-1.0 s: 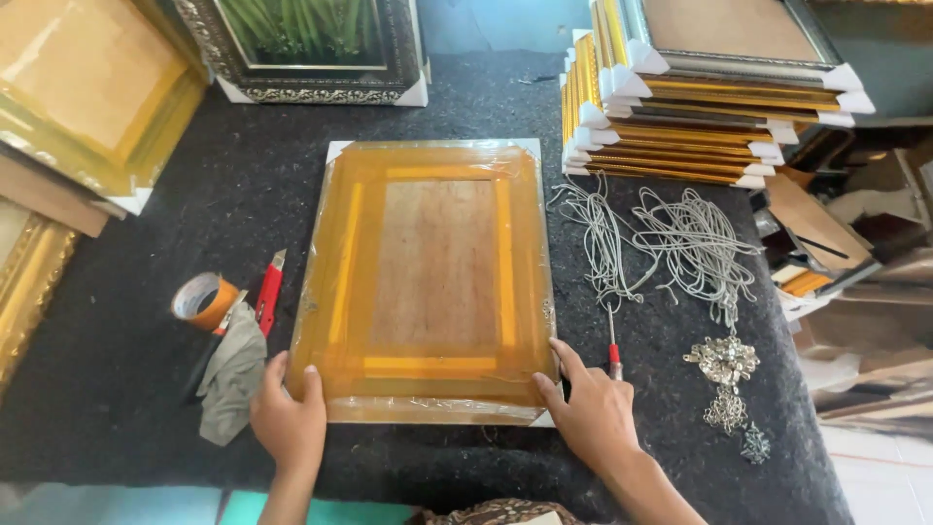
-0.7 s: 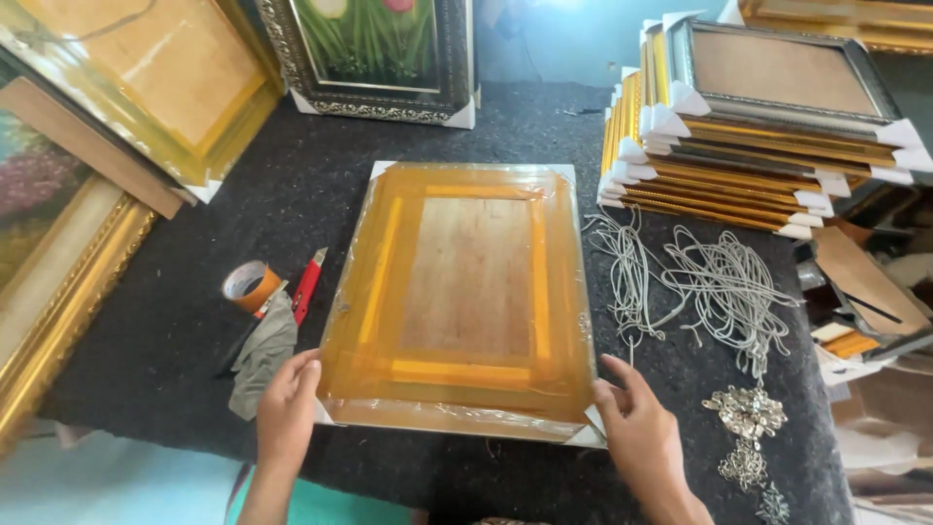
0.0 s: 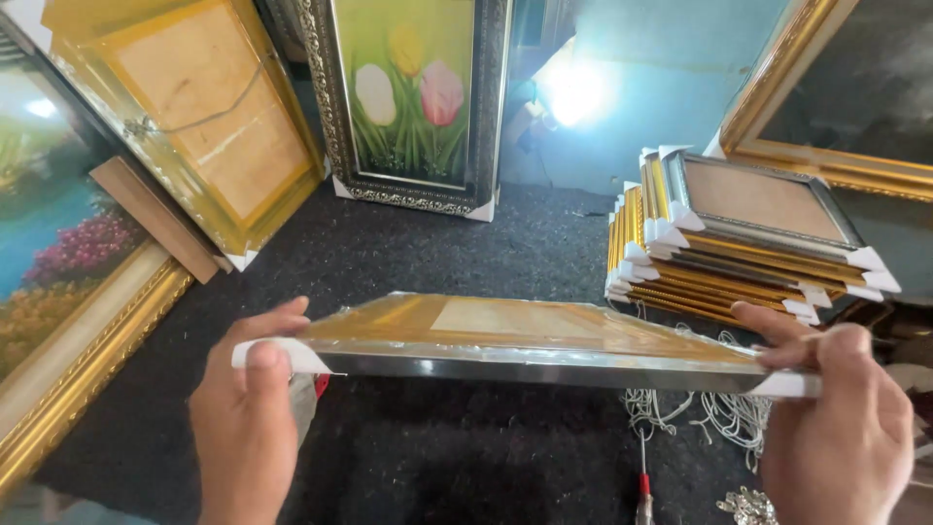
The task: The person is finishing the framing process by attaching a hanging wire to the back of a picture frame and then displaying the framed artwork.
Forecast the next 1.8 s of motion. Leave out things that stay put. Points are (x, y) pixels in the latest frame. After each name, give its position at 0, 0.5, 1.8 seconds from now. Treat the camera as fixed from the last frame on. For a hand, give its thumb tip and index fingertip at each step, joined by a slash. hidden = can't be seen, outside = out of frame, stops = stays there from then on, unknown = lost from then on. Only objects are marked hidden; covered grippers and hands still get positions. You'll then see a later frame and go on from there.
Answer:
black-framed abstract painting: (518, 338) (497, 207) (496, 164)
left hand: (265, 344)/(306, 329) (321, 82)/(349, 118) outside/(380, 39)
right hand: (806, 392)/(780, 374) (759, 66)/(703, 102) (663, 10)/(651, 39)

